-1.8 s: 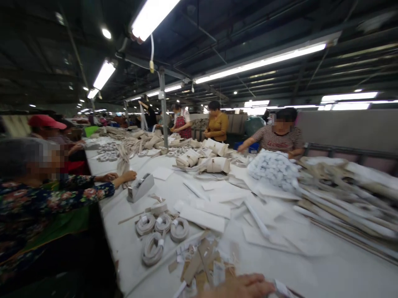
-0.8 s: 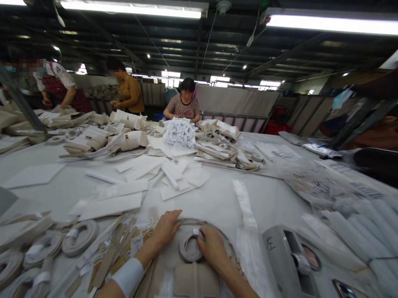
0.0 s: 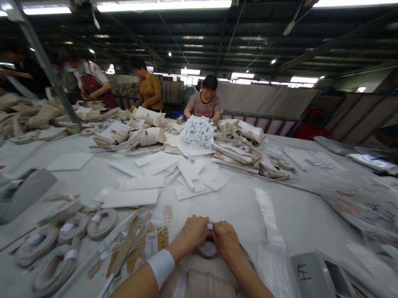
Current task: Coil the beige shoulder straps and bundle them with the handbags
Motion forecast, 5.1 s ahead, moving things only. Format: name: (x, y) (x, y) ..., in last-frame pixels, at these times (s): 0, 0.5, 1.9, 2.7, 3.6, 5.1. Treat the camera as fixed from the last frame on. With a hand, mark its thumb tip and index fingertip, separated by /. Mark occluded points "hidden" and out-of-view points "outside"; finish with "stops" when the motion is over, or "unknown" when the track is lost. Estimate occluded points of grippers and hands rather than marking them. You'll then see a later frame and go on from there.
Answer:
short flat beige strip: hidden hidden (229, 263) hidden (208, 235) (209, 229)
left hand: (209, 230)/(207, 223) (201, 224)/(199, 217) (201, 233)/(203, 221) (202, 232)/(204, 228) (207, 229)/(203, 227) (206, 215)/(206, 214)
right hand: (215, 229)/(213, 229) (208, 224)/(207, 217) (227, 251)/(225, 270) unknown

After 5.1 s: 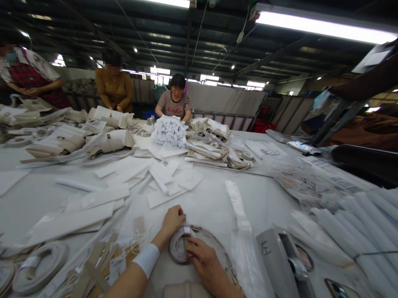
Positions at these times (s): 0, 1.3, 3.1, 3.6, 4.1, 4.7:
coiled beige shoulder strap: (182, 246) (184, 239) hidden hidden (185, 244) (185, 237)
short flat beige strip: (185, 230) (186, 213) hidden hidden (188, 212) (185, 209)
left hand: (182, 216)/(182, 215) (186, 226)/(184, 217) unknown
right hand: (192, 255)/(184, 251) (191, 216)/(187, 218) unknown

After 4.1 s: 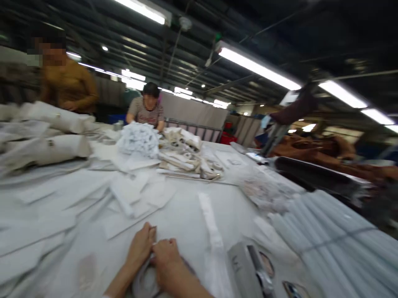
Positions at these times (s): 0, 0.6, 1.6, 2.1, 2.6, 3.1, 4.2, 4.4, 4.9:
coiled beige shoulder strap: (148, 281) (148, 272) (149, 269) (148, 267) (145, 271) (146, 269) (145, 270) (145, 269) (148, 282)
left hand: (153, 228)/(149, 224) (149, 223)/(149, 228) (150, 224)/(149, 229) (151, 240)/(151, 237) (144, 253)/(150, 249) (143, 252)/(149, 247) (143, 257)/(148, 251) (142, 255)/(147, 247) (147, 262)/(153, 254)
right hand: (151, 265)/(149, 256) (154, 253)/(149, 251) (154, 246)/(149, 244) (152, 243)/(152, 247) (156, 250)/(146, 247) (150, 244)/(149, 243) (150, 253)/(151, 242) (156, 241)/(155, 247) (158, 260)/(159, 241)

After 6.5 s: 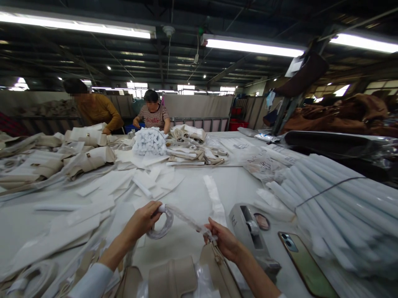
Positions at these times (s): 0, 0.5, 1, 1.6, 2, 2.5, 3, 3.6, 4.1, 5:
coiled beige shoulder strap: (160, 222) (158, 223) (159, 222) (158, 226) (160, 227) (164, 227) (164, 227) (167, 225) (166, 230) (163, 221)
beige handbag with thin handle: (173, 280) (172, 284) (173, 273) (171, 275) (172, 277) (174, 275) (174, 275) (173, 275) (171, 278) (159, 279)
left hand: (160, 213)/(163, 206) (161, 213)/(165, 208) (160, 214)/(160, 214) (160, 217)/(164, 214) (162, 218)/(166, 216) (164, 219)/(169, 215) (165, 218)/(169, 213) (166, 217)/(168, 211) (166, 221)/(167, 215) (157, 214)/(156, 208)
right hand: (208, 218)/(202, 232) (209, 215)/(201, 234) (201, 217)/(201, 234) (204, 216)/(199, 232) (205, 222)/(201, 232) (201, 228)/(202, 238) (203, 231)/(206, 240) (206, 233)/(201, 242) (204, 231)/(199, 244) (179, 222)/(173, 225)

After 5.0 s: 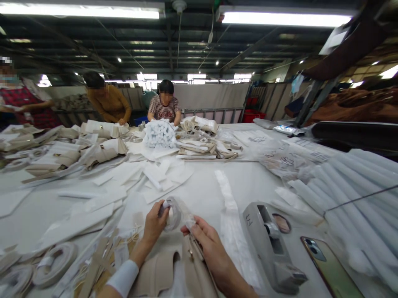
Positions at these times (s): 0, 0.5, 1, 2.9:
coiled beige shoulder strap: (170, 214) (167, 222) (163, 232) (170, 220)
beige handbag with thin handle: (167, 275) (171, 280) (176, 286) (164, 272)
right hand: (188, 220)/(181, 222) (225, 294)/(203, 277) (283, 260)/(293, 279) (212, 252)/(212, 260)

